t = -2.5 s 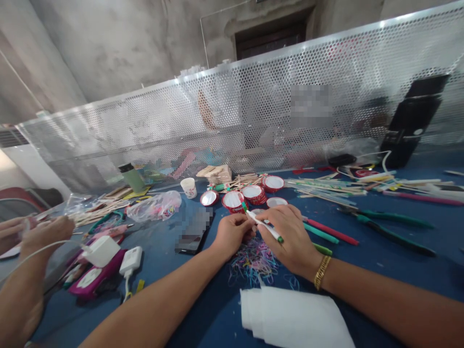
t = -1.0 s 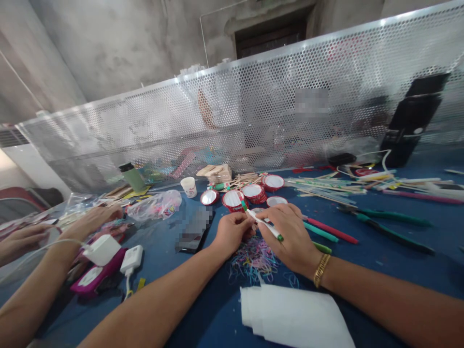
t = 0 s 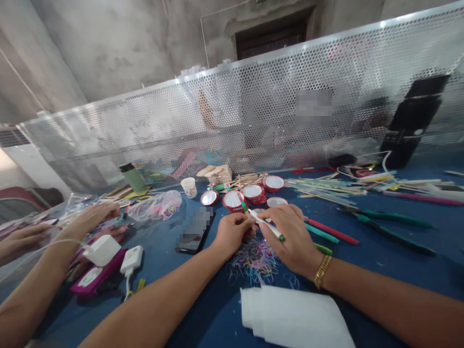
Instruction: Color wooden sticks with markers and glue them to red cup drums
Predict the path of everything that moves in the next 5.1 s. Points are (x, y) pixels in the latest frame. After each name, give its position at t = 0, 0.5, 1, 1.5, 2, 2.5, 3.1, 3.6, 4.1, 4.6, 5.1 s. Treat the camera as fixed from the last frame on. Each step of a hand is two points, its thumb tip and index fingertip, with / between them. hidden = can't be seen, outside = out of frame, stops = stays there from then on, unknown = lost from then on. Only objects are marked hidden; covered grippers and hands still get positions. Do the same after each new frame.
white marker with green end: (267, 224) (265, 227) (266, 225) (265, 226) (267, 224) (266, 224) (265, 225) (288, 207) (302, 194) (308, 228) hidden
right hand: (263, 223)/(259, 221) (261, 225)/(257, 223) (262, 224)/(258, 223) (261, 225)/(258, 222) (263, 223)/(259, 221) (262, 223)/(259, 221) (261, 225)/(258, 222) (275, 206)/(271, 197) (310, 199)/(306, 196) (315, 227)/(321, 233) (297, 220)/(299, 217)

